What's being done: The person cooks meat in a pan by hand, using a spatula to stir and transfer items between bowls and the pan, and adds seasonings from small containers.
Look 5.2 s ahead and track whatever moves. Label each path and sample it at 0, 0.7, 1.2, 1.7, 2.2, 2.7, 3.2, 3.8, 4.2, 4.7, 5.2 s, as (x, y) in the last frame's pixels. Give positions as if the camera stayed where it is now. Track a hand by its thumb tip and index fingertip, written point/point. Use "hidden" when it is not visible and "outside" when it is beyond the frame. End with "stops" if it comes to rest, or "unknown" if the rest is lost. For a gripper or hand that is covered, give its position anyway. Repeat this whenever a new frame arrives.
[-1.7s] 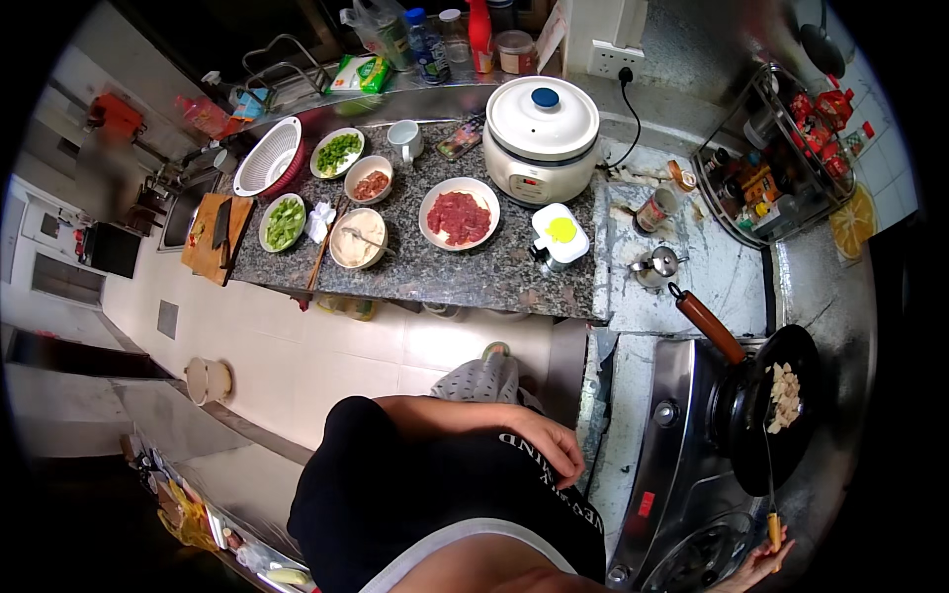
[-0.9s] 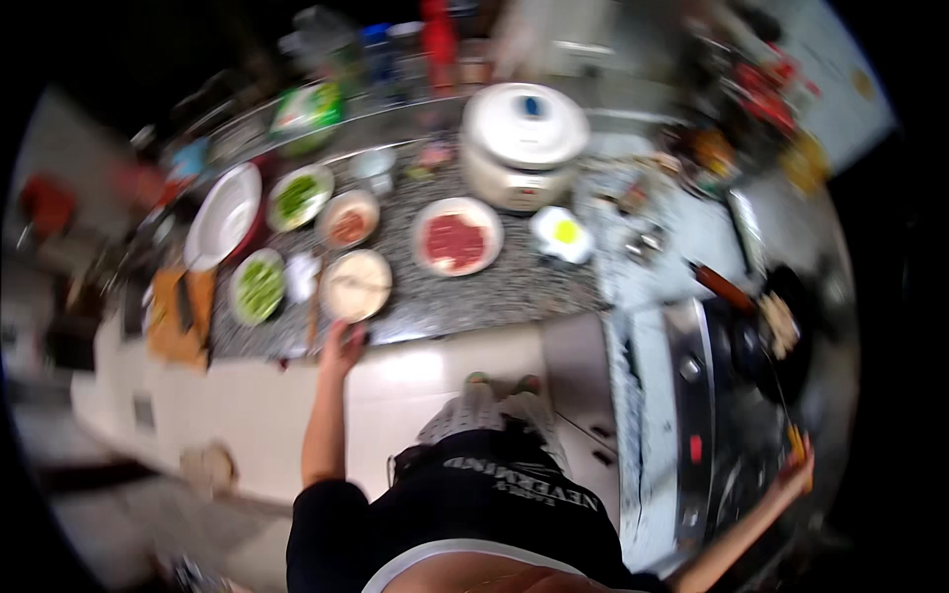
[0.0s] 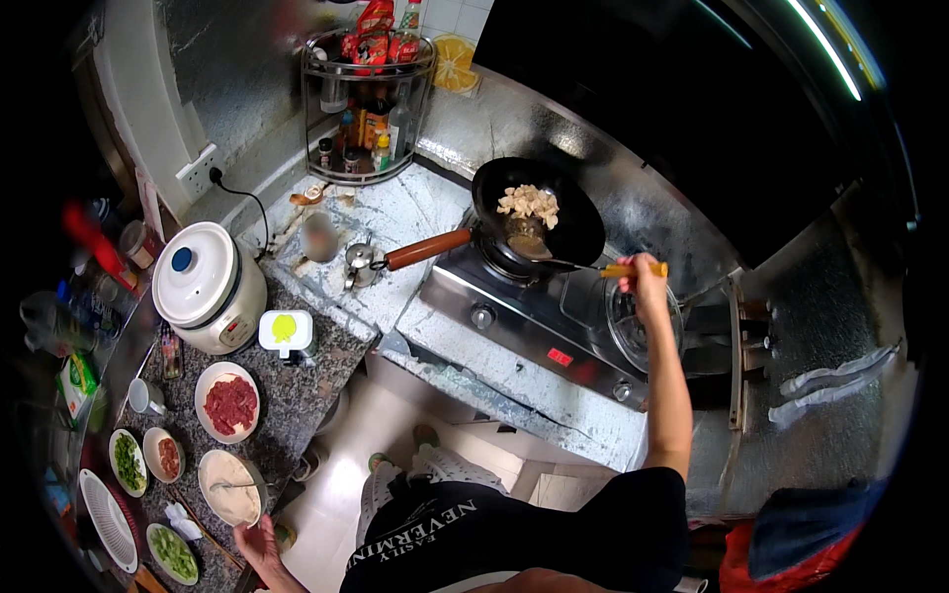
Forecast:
metal spatula with yellow handle: (590, 268) (591, 267) (635, 242) (660, 224) (653, 234) (645, 225) (627, 250) (582, 261) (606, 256) (654, 229) (647, 239)
white bowl of lard with a spoon: (231, 488) (381, 325) (521, 241) (553, 211) (553, 209) (540, 205) (491, 213) (481, 209) (506, 222) (536, 221) (555, 207)
left hand: (242, 522)/(240, 506) (341, 376)/(340, 350) (478, 265)/(468, 253) (528, 223)/(518, 219) (530, 216)/(527, 220) (517, 217)/(498, 216) (458, 232)/(441, 229) (440, 234)/(433, 234) (465, 242)/(451, 241) (509, 234)/(491, 230) (533, 215)/(518, 214)
right hand: (638, 255)/(628, 262) (642, 277)/(632, 283) (691, 256)/(682, 262) (726, 239)/(717, 245) (714, 257)/(704, 267) (720, 248)/(711, 251) (673, 227)/(664, 238) (625, 267)/(614, 273) (656, 270)/(646, 275) (713, 247)/(703, 251) (707, 257)/(698, 263)

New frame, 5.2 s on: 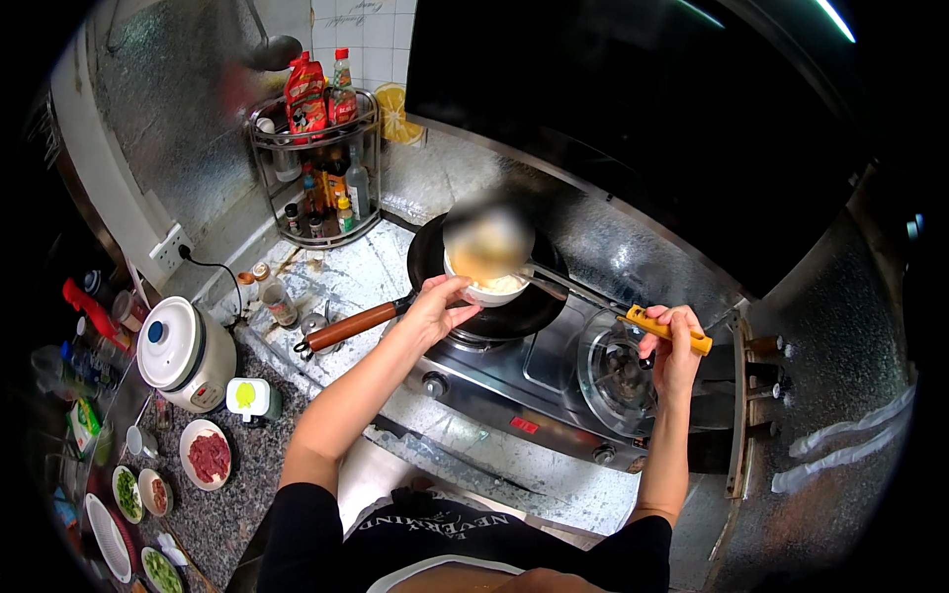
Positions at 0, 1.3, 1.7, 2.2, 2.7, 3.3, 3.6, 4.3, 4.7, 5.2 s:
metal spatula with yellow handle: (596, 298) (551, 298) (549, 271) (561, 287) (523, 269) (545, 251) (529, 276) (533, 234) (576, 274) (528, 255)
white bowl of lard with a spoon: (488, 270) (299, 395) (221, 508) (209, 535) (204, 533) stops
left hand: (467, 280)/(456, 278) (290, 427)/(283, 408) (247, 531)/(235, 517) (229, 556)/(231, 553) (219, 552)/(220, 545) (301, 523)/(307, 525) (321, 516)/(328, 519) (318, 517)/(326, 517) (319, 505)/(326, 506) (313, 509)/(322, 512)
right hand: (679, 312)/(667, 322) (583, 283)/(579, 296) (595, 250)/(585, 254) (590, 229)/(586, 240) (563, 242)/(554, 251) (584, 204)/(577, 216) (575, 240)/(567, 252) (575, 203)/(567, 214) (604, 193)/(602, 217) (569, 215)/(561, 227)

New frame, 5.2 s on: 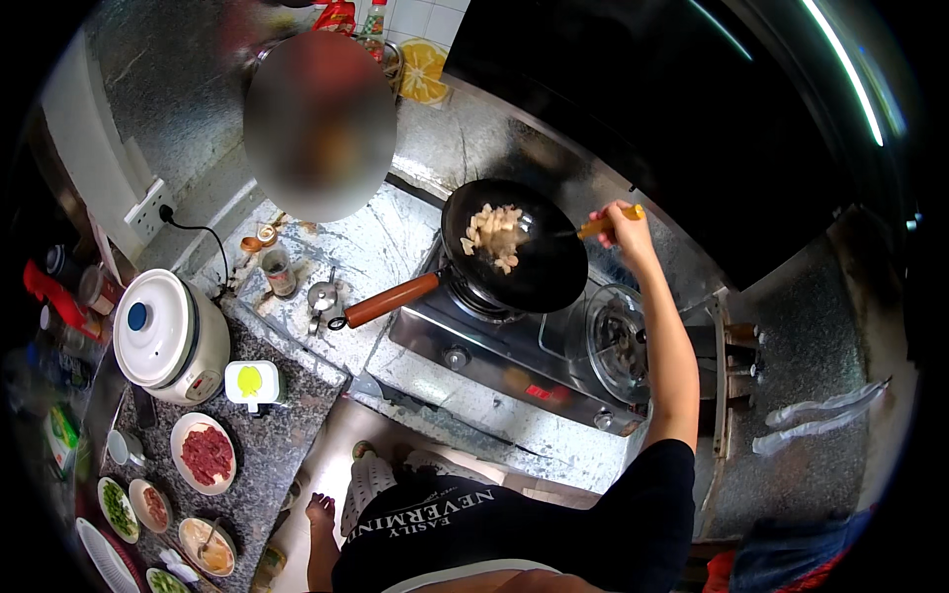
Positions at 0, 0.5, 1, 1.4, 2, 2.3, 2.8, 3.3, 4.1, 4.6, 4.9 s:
metal spatula with yellow handle: (566, 233) (576, 236) (593, 242) (568, 229) (526, 234) (538, 280) (551, 272) (534, 263) (536, 276) (557, 267) (557, 294)
left hand: (312, 492)/(320, 493) (320, 487)/(327, 488) (315, 490)/(324, 491) (315, 488)/(324, 490) (312, 495)/(324, 496) (312, 495)/(323, 496) (310, 487)/(323, 488) (309, 489)/(322, 490) (318, 494)/(326, 496) (325, 488)/(330, 493) (347, 497)/(349, 502)
right hand: (610, 201)/(600, 211) (613, 189)/(606, 198) (634, 192)/(627, 204) (615, 186)/(607, 197) (550, 247)/(548, 244) (568, 307)/(563, 303) (574, 309)/(571, 304) (548, 300)/(549, 295) (560, 325)/(557, 318) (573, 315)/(568, 307) (578, 355)/(573, 345)

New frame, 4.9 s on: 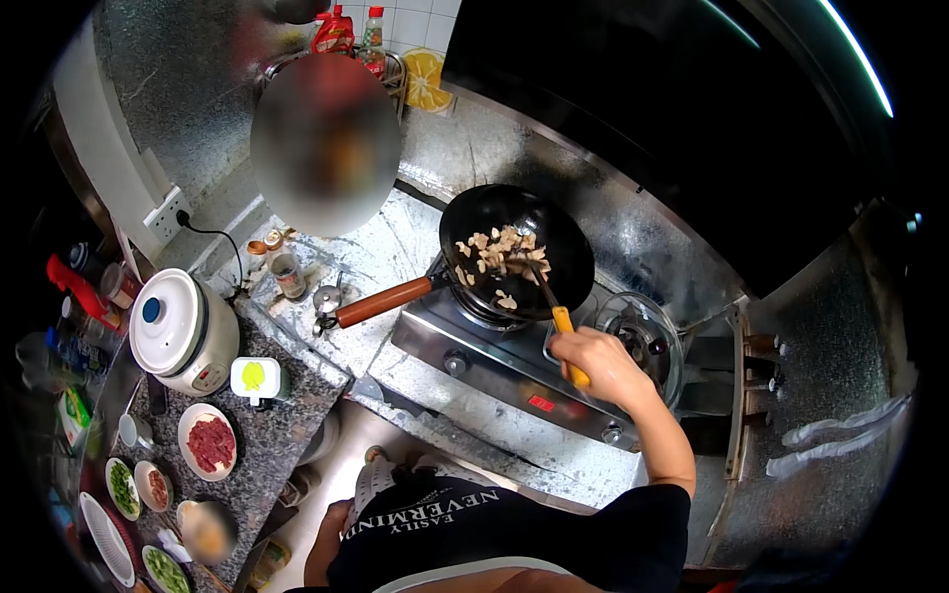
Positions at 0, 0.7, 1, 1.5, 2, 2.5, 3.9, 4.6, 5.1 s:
metal spatula with yellow handle: (553, 302) (559, 310) (589, 320) (549, 329) (542, 324) stops
left hand: (351, 497)/(352, 503) (352, 497)/(348, 504) (352, 502)/(346, 507) (372, 504)/(368, 514) (365, 542)/(359, 539) (343, 564)/(343, 568) (325, 574)/(322, 576) (326, 570)/(324, 568) (336, 549)/(330, 547)
right hand: (574, 367)/(569, 356) (576, 356)/(577, 357) (601, 364)/(599, 366) (563, 383)/(559, 377) (526, 427)/(507, 416) (363, 554)/(355, 546) outside outside (382, 572)/(377, 564)

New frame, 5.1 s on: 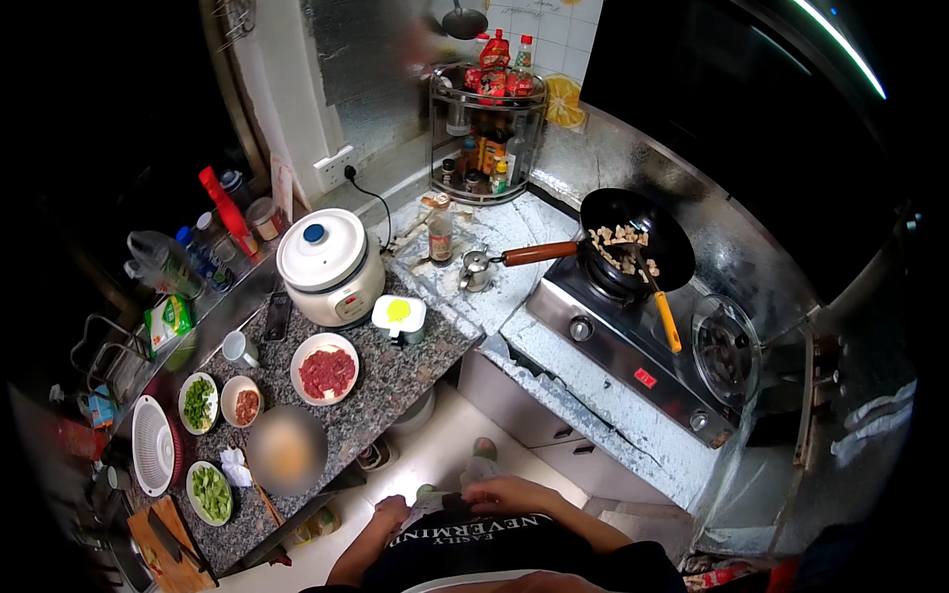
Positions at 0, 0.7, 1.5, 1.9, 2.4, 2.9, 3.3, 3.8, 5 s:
metal spatula with yellow handle: (655, 291) (655, 291) (629, 282) (698, 236) (680, 241) (680, 215) (682, 225) (684, 233) (664, 292)
left hand: (408, 511)/(401, 509) (499, 264)/(489, 280) (521, 260)/(520, 258) (531, 267)/(525, 264) (532, 267)/(527, 265) (533, 265)/(527, 264) (533, 266)/(527, 264) (533, 267)/(527, 265) (539, 260)/(531, 253)
right hand: (476, 512)/(473, 504) (557, 449)/(558, 445) (631, 337)/(629, 310) (716, 229)/(719, 234) (721, 216)/(717, 221) (701, 188)/(703, 194) (710, 196)/(707, 201) (710, 198)/(708, 203) (703, 298)/(700, 303)

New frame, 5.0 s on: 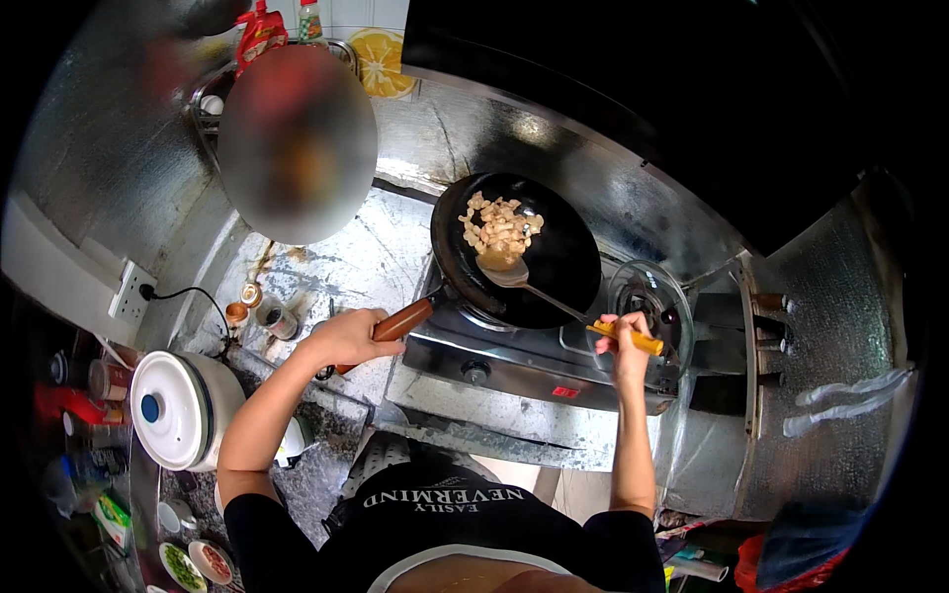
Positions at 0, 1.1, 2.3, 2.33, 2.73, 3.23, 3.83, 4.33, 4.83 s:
metal spatula with yellow handle: (571, 311) (591, 303) (614, 286) (608, 283) (602, 251) (613, 303) (588, 300) (636, 285) (666, 279)
white bowl of lard with a spoon: hidden (270, 584) (265, 578) (267, 580) (260, 587) (272, 553) (388, 417) (501, 317) (538, 265)
left hand: (397, 349)/(384, 333) (304, 511)/(302, 510) (281, 590)/(283, 586) (282, 592)/(285, 589) outside (283, 584)/(277, 562) (357, 469)/(350, 426) (462, 349)/(450, 329) (512, 286)/(504, 275)
right hand: (625, 318)/(621, 323) (653, 318)/(646, 319) (658, 249)/(654, 256) (656, 247)/(651, 254) (653, 219)/(649, 229) (661, 271)/(656, 283) (641, 309)/(635, 313) (694, 297)/(687, 302) (730, 298)/(724, 303)

